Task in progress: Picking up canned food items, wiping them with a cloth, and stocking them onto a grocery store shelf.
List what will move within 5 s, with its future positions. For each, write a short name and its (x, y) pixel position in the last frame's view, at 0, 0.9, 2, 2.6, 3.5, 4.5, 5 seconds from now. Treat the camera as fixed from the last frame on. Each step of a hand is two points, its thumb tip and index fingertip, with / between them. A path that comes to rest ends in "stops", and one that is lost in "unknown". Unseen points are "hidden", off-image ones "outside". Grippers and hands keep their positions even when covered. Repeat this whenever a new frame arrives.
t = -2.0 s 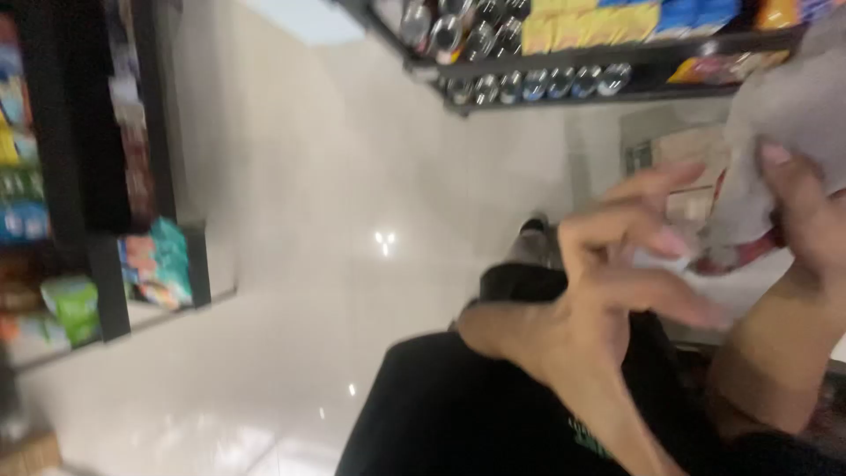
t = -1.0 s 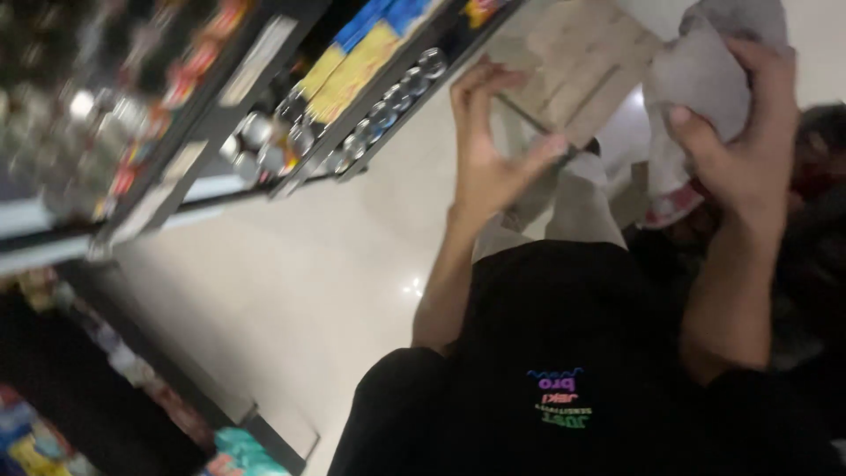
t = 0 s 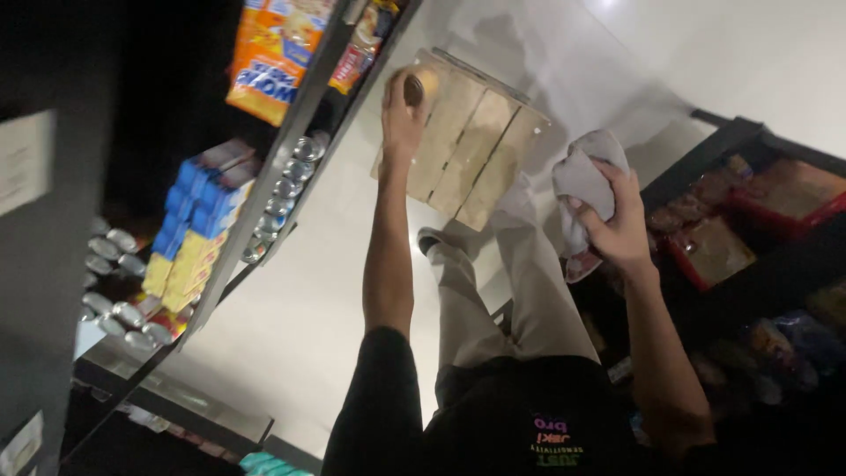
grey cloth with red print: (588, 196) outside outside outside outside outside (276, 437)
orange-label can: (418, 87) outside outside outside hidden outside outside
left hand: (423, 101)/(411, 72) outside/(159, 410) outside outside outside outside (228, 474)/(222, 450)
right hand: (572, 199)/(589, 159) outside outside outside outside outside (248, 448)/(235, 389)

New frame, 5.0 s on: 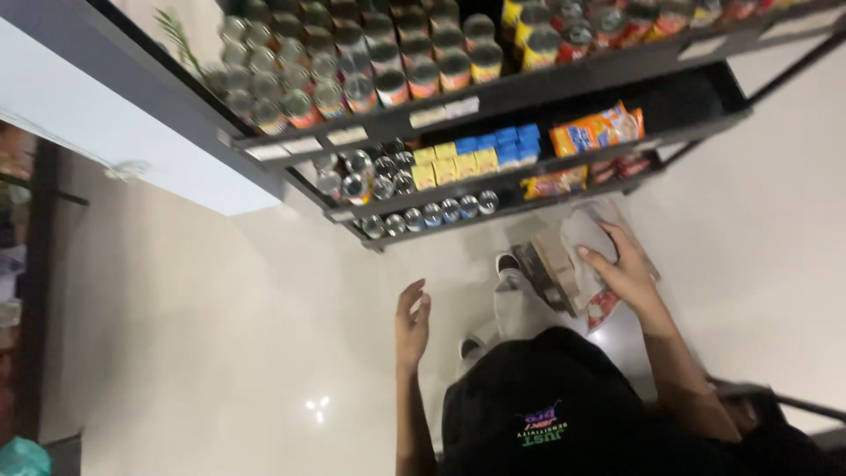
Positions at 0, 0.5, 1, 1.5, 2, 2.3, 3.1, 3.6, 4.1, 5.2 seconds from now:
grey cloth with red print: (591, 258) (658, 236) (753, 210) (752, 197) outside outside stops
yellow-label can: (541, 48) (541, 48) (513, 39) (552, 17) (611, 144) (565, 154) (599, 187) (643, 311) (639, 312) (657, 225)
yellow-label can: (533, 20) (533, 20) (533, 20) (533, 20) (533, 20) (533, 20) (638, 87) (690, 325) (651, 324) (621, 290)
yellow-label can: outside outside outside outside outside outside hidden hidden hidden (566, 19)
left hand: (426, 295)/(424, 282) (483, 260)/(478, 244) (487, 62)/(461, 46) (498, 73)/(475, 36) (571, 186)/(545, 154) (541, 193)/(513, 164) (577, 221)/(562, 189) (630, 332)/(631, 305) (629, 324)/(632, 300) (535, 147)/(537, 131)
right hand: (578, 248)/(595, 221) (623, 244)/(637, 223) (708, 233)/(718, 214) (709, 226)/(719, 210) (679, 8)/outside (541, 47)/(548, 20) (611, 127)/(641, 80) (678, 341)/(693, 320) (640, 329)/(653, 306) (551, 53)/(564, 6)

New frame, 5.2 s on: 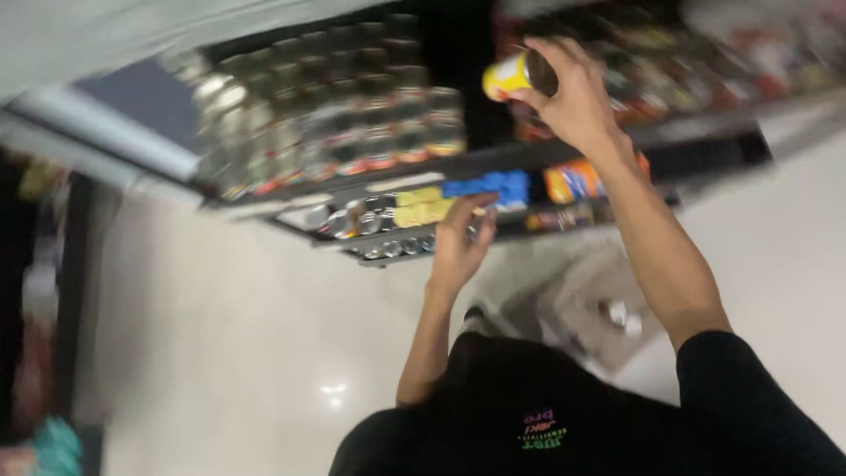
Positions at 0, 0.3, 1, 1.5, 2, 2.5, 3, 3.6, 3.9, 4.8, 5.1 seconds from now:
yellow-label can: (616, 312) (600, 314) (584, 316) (613, 293) stops
yellow-label can: (518, 75) (665, 215) (625, 343) (648, 319) stops
red pull-tab can: hidden hidden hidden hidden (532, 94) (542, 69) (646, 219) (606, 289) (599, 287) (552, 268) (552, 268)
red pull-tab can: hidden hidden hidden hidden (570, 78) (583, 58) (710, 236) (616, 308) (614, 306) (569, 285) (569, 285)
red pull-tab can: (515, 70) (515, 70) (515, 70) (515, 70) (515, 70) hidden hidden hidden hidden (458, 93) (458, 91)
red pull-tab can: (555, 48) (555, 48) (555, 48) (555, 48) (555, 48) (555, 48) hidden hidden hidden (493, 89) (488, 80)
left hand: (492, 214)/(494, 196) (574, 283)/(584, 264) (580, 344)/(600, 334) (598, 264)/(604, 235) (537, 111)/(518, 78) (546, 90)/(527, 42) (632, 240)/(631, 198) (595, 299)/(611, 281) (586, 298)/(603, 272) (470, 113)/(446, 70) (468, 109)/(439, 68)
right hand: (517, 95)/(527, 43) (668, 250)/(700, 224) (615, 351)/(629, 329) (640, 271)/(665, 244) (574, 105)/(573, 62) (575, 83)/(588, 40) (674, 243)/(708, 227) (613, 314)/(628, 298) (605, 310)/(626, 290) (495, 111)/(496, 56) (493, 93)/(492, 52)

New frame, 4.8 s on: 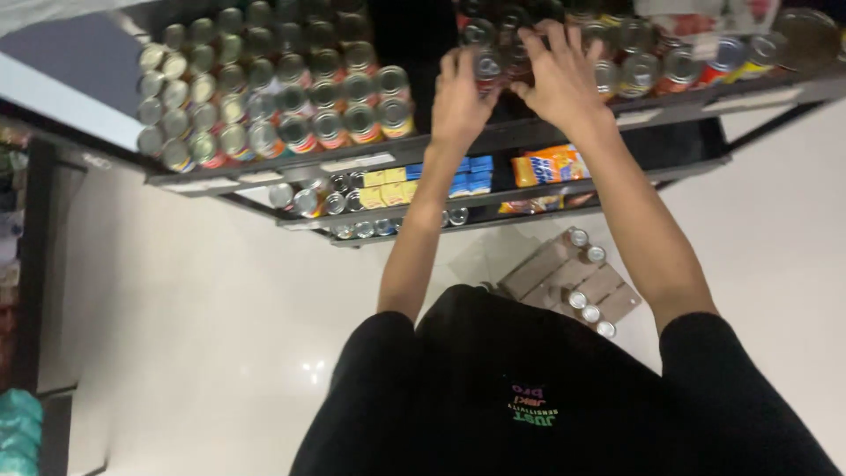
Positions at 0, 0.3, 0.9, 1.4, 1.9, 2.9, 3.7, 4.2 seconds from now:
red pull-tab can: (486, 69) (486, 69) (644, 223) (586, 301) (586, 289) hidden hidden (592, 271)
red pull-tab can: (524, 58) (516, 56) (721, 227) (617, 312) (626, 296) hidden hidden (610, 288)
red pull-tab can: (477, 34) (477, 34) hidden hidden hidden (423, 54) (539, 130) (595, 299)
red pull-tab can: (514, 26) (514, 26) hidden hidden hidden (458, 44) (591, 128) (652, 309)
left hand: (495, 92)/(476, 47) (492, 90)/(469, 47) (640, 248)/(656, 201) (577, 312)/(592, 292) (574, 304)/(585, 292) (436, 56)/(412, 33) (548, 163)/(536, 110) (583, 316)/(595, 288)
right hand: (521, 86)/(526, 30) (518, 74)/(519, 34) (679, 246)/(716, 219) (603, 326)/(616, 305) (607, 311)/(618, 294) (462, 59)/(461, 31) (572, 158)/(608, 104) (633, 318)/(657, 301)

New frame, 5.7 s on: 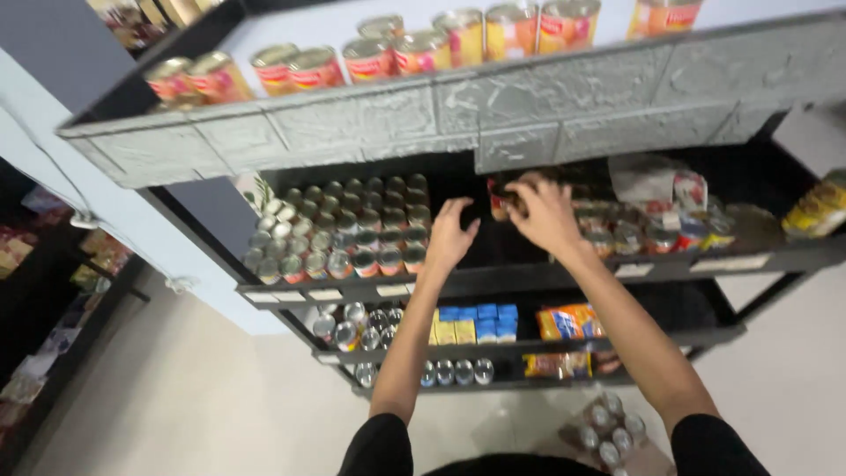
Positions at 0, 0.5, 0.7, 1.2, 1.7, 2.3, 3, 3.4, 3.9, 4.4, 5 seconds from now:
red pull-tab can: hidden (492, 193) (492, 193) (482, 210) (473, 196) (604, 308) outside outside (583, 456) (554, 438) hidden
red pull-tab can: hidden (518, 186) (518, 186) (512, 201) (517, 189) (645, 324) outside outside outside outside outside
red pull-tab can: hidden hidden hidden hidden hidden hidden hidden hidden hidden (488, 194) (473, 172)
red pull-tab can: hidden hidden hidden hidden hidden hidden hidden hidden hidden (509, 193) (505, 172)
left hand: (478, 223)/(472, 203) (483, 224)/(475, 200) (481, 229)/(477, 207) (484, 222)/(477, 202) (492, 223)/(486, 197) (605, 339)/(604, 291) outside/(648, 472) outside (575, 470)/(588, 446) (515, 250)/(517, 222) (491, 188)/(481, 167)
right hand: (512, 214)/(510, 190) (512, 234)/(505, 213) (508, 232)/(503, 212) (506, 226)/(504, 201) (508, 213)/(509, 182) (625, 338)/(656, 299) outside outside (583, 465)/(597, 456) (522, 240)/(527, 219) (499, 188)/(503, 163)

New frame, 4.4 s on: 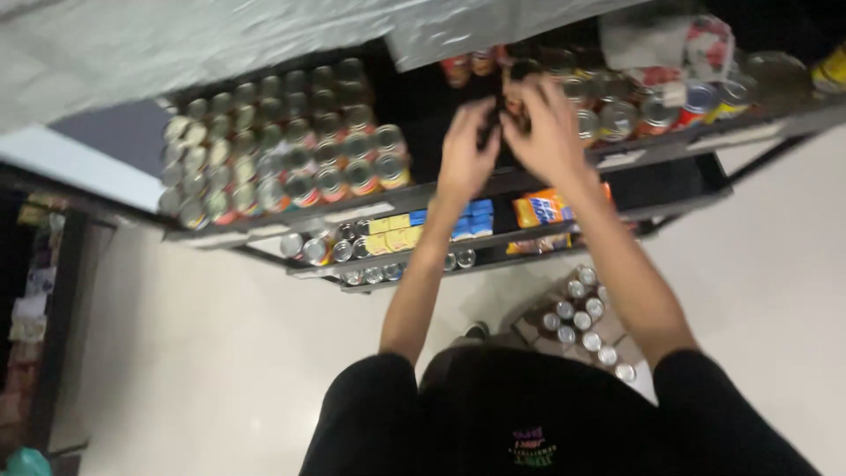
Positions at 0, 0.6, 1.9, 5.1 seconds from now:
red pull-tab can: (456, 69) (438, 20) (620, 299) (505, 329)
red pull-tab can: (482, 61) (477, 14) (678, 335) (520, 340)
left hand: (499, 132)/(497, 98) (466, 38)/(449, 9) (598, 319)/(615, 287) (419, 30)/(423, 17)
right hand: (505, 120)/(507, 93) (474, 38)/outside (649, 350)/(668, 326) unknown

